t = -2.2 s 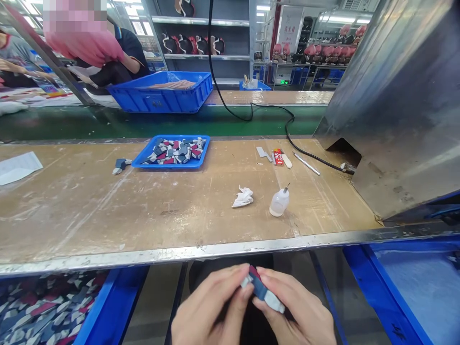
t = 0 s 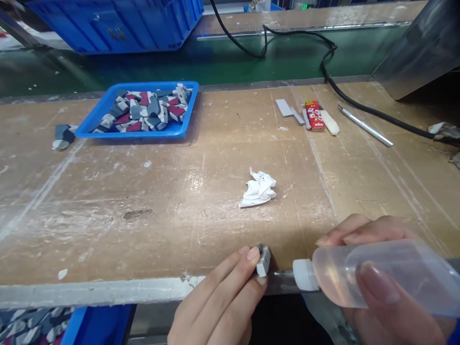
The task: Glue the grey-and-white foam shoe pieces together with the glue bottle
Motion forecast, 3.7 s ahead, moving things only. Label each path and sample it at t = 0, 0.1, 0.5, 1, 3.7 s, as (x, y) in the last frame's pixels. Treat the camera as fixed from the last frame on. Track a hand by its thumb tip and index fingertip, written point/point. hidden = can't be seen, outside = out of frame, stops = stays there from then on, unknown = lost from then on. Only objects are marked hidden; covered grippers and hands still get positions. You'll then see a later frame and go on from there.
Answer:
left hand: (252, 296)/(269, 277) (253, 296)/(271, 277) (247, 282)/(267, 278) (251, 280)/(255, 284) (238, 278)/(256, 273)
right hand: (356, 261)/(350, 254) (350, 258)/(347, 251) (353, 245)/(342, 253) unknown

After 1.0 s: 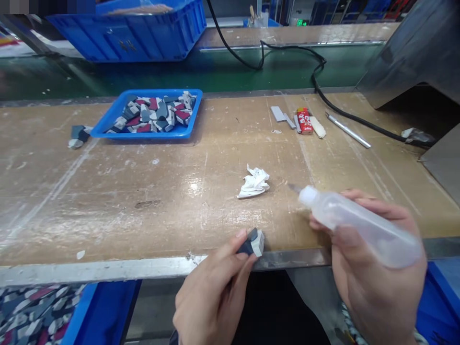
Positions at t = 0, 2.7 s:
left hand: (246, 258)/(249, 256) (235, 257)/(251, 250)

